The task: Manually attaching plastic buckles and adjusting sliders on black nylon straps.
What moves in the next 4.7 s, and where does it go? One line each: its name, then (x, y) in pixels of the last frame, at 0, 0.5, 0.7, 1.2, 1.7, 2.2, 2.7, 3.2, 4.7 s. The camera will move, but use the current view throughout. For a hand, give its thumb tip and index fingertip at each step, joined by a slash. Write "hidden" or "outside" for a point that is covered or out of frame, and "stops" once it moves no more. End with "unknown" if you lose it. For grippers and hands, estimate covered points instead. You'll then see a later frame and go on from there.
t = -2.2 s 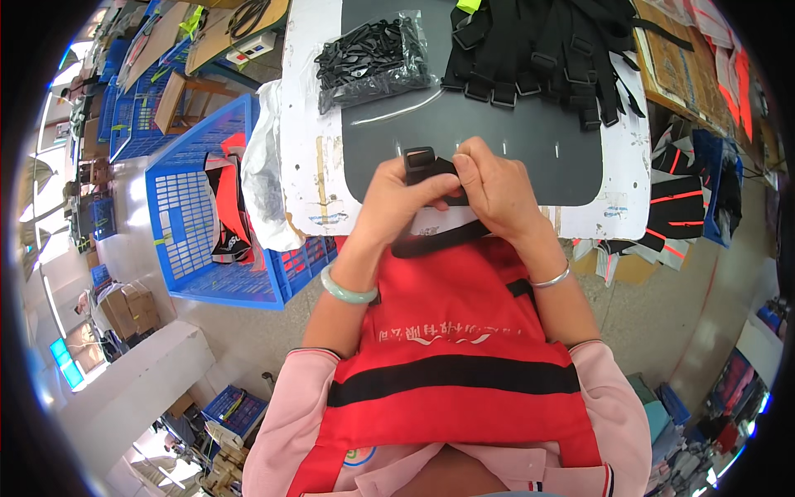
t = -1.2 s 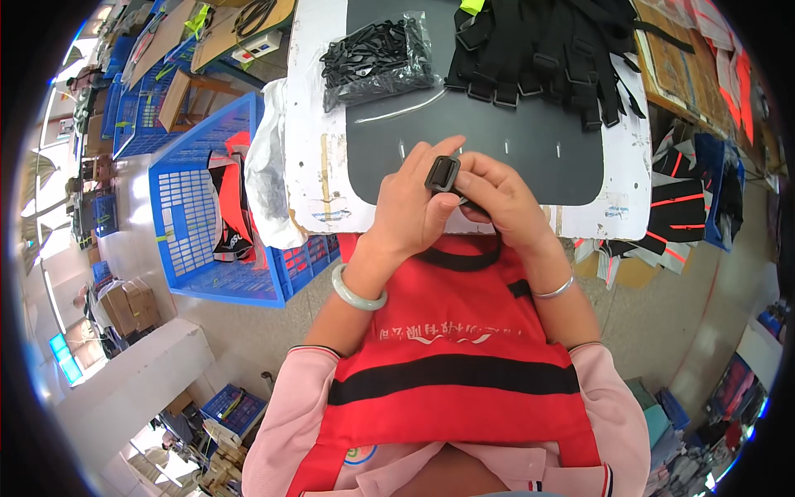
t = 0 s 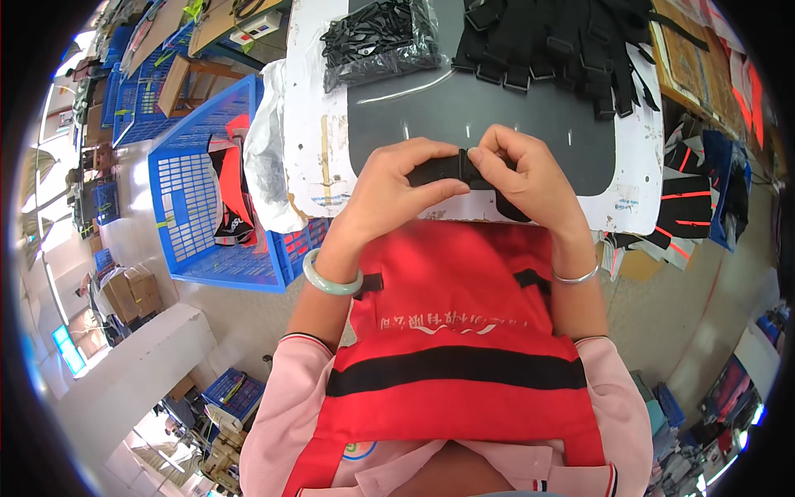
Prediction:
black nylon strap with slider: (457, 168) (455, 178) (450, 180) (460, 188) (463, 172) (304, 172) (222, 159) hidden hidden
left hand: (458, 189)/(452, 159) (473, 197)/(464, 162) (463, 198)/(455, 164) (470, 207)/(465, 171) (477, 189)/(447, 163) (136, 215)/(155, 178) (178, 173)/(178, 174) (501, 54)/(488, 40) (389, 50)/(381, 53)
right hand: (478, 151)/(492, 165) (475, 152)/(485, 161) (475, 161)/(492, 169) (486, 162)/(502, 172) (491, 132)/(470, 138) (442, 182)/(444, 152) (551, 108)/(547, 96) (530, 114)/(527, 107) (532, 120)/(527, 120)

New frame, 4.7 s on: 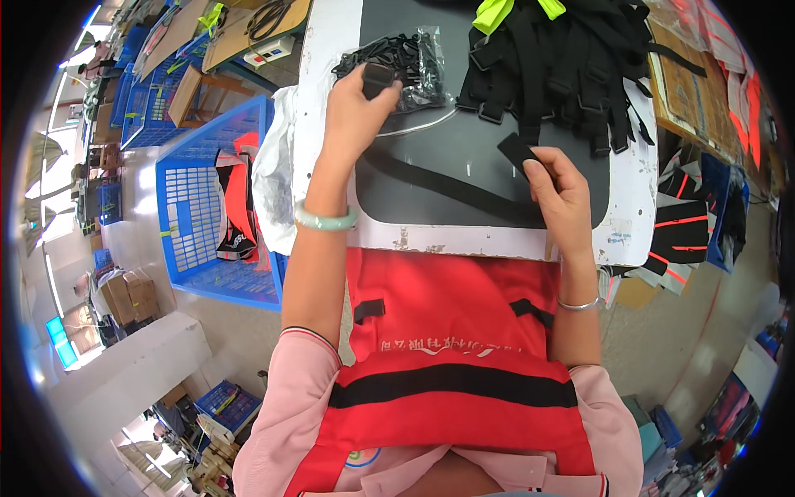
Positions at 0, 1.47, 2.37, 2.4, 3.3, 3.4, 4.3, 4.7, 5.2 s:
black nylon strap with slider: (450, 186) (445, 279) (447, 282) (447, 283) (447, 278) (438, 251) (466, 262) (475, 263) (476, 263)
left hand: (398, 87)/(391, 88) (447, 177)/(451, 169) (465, 183)/(463, 179) (465, 183)/(464, 181) (431, 189)/(459, 244) (441, 216)/(456, 263) (466, 205)/(474, 215) (469, 227)/(471, 199) (473, 232)/(464, 200)
right hand: (530, 160)/(525, 159) (469, 193)/(472, 192) (474, 185)/(479, 188) (475, 183)/(480, 185) (482, 196)/(478, 205) (479, 206)/(474, 214) (502, 199)/(487, 192) (494, 192)/(474, 185) (485, 201)/(469, 195)

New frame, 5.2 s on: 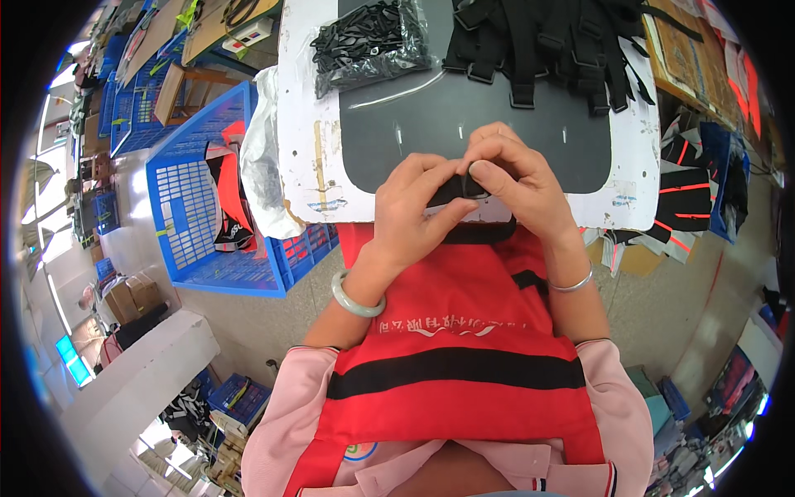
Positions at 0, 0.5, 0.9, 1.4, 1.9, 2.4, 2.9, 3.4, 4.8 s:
black nylon strap with slider: (475, 231) (520, 145) (476, 175) (463, 178) (460, 173) (375, 155) (196, 179) hidden hidden
black nylon strap with slider: hidden hidden hidden hidden hidden hidden hidden (465, 104) (448, 155)
left hand: (470, 199)/(457, 165) (437, 170)/(433, 148) (452, 188)/(449, 163) (465, 197)/(460, 166) (470, 177)/(455, 166) (195, 176)/(211, 152) (153, 198)/(158, 192) (471, 160)/(464, 140) (383, 51)/(368, 46)
right hand: (481, 164)/(463, 159) (703, 146)/(698, 136) (529, 116)/(533, 132) (494, 154)/(508, 168) (477, 148)/(478, 161) (483, 186)/(496, 157) (532, 88)/(522, 81) (483, 138)/(473, 118) (531, 109)/(509, 125)

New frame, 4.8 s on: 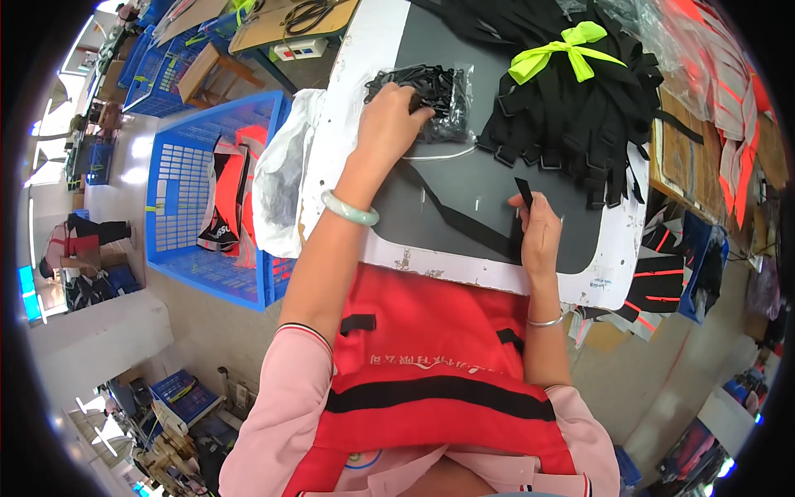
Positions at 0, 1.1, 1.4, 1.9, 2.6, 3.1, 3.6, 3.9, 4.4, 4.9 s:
black nylon strap with slider: (460, 221) (445, 296) (444, 301) (445, 304) (451, 304) (457, 294) (464, 299) (465, 300) (498, 210) (467, 235)
left hand: (426, 112)/(413, 103) (448, 179)/(448, 177) (445, 192)/(449, 183) (460, 215)/(458, 206) (466, 214)/(463, 217) (455, 181)/(467, 194) (447, 197)/(475, 185) (481, 229)/(486, 193) (442, 225)/(443, 207) (466, 253)/(464, 226)
right hand: (540, 197)/(517, 206) (476, 203)/(486, 205) (471, 211)/(477, 211) (475, 218)/(478, 223) (471, 229)/(481, 220) (484, 216)/(480, 223) (485, 215)/(476, 225) (503, 207)/(488, 207) (647, 223)/(640, 208) (493, 228)/(502, 244)

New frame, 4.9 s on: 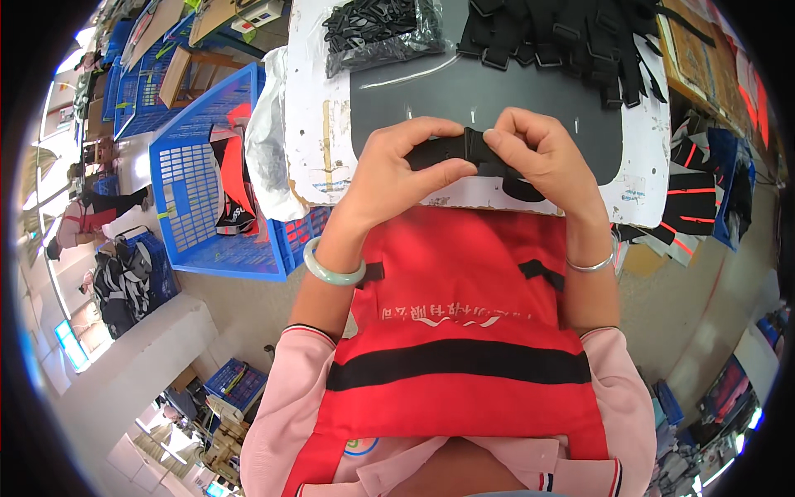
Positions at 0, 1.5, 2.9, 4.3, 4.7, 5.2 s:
black nylon strap with slider: (462, 149) (194, 151) hidden hidden hidden hidden
black nylon strap with slider: hidden hidden (428, 120) (436, 174) (435, 195) (442, 218)
left hand: (465, 170)/(457, 140) (134, 188)/(147, 176) (317, 174)/(315, 169) (424, 68)/(425, 69) (422, 91)/(422, 91) (428, 101)/(434, 107)
right hand: (491, 135)/(507, 154) (505, 109)/(498, 100) (628, 59)/(615, 63) (473, 97)/(478, 101) (471, 114)/(472, 111) (472, 119)/(460, 110)

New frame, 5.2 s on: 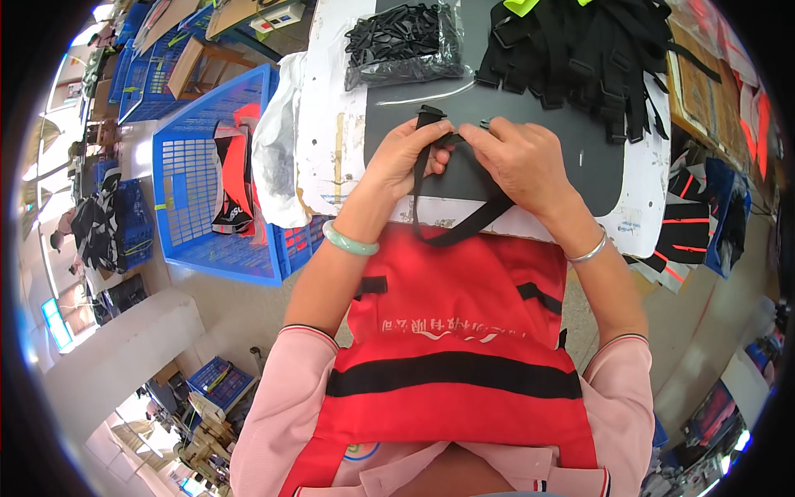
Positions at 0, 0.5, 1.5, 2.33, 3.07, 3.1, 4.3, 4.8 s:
black nylon strap with slider: (447, 239) (448, 242) (445, 256) (443, 251) (442, 254) (442, 255) (458, 263) (515, 151)
left hand: (444, 123)/(448, 130) (446, 124)/(453, 126) (441, 138)/(444, 135) (459, 161)/(452, 143) (469, 158)/(464, 156) (469, 158)/(463, 157) (478, 187)/(479, 155) (434, 178)/(434, 161)
right hand: (484, 145)/(475, 135) (489, 135)/(487, 127) (476, 153)/(486, 156) (473, 171)/(478, 176) (481, 161)/(487, 159) (480, 163)/(487, 158) (510, 150)/(491, 133) (693, 153)/(685, 140)

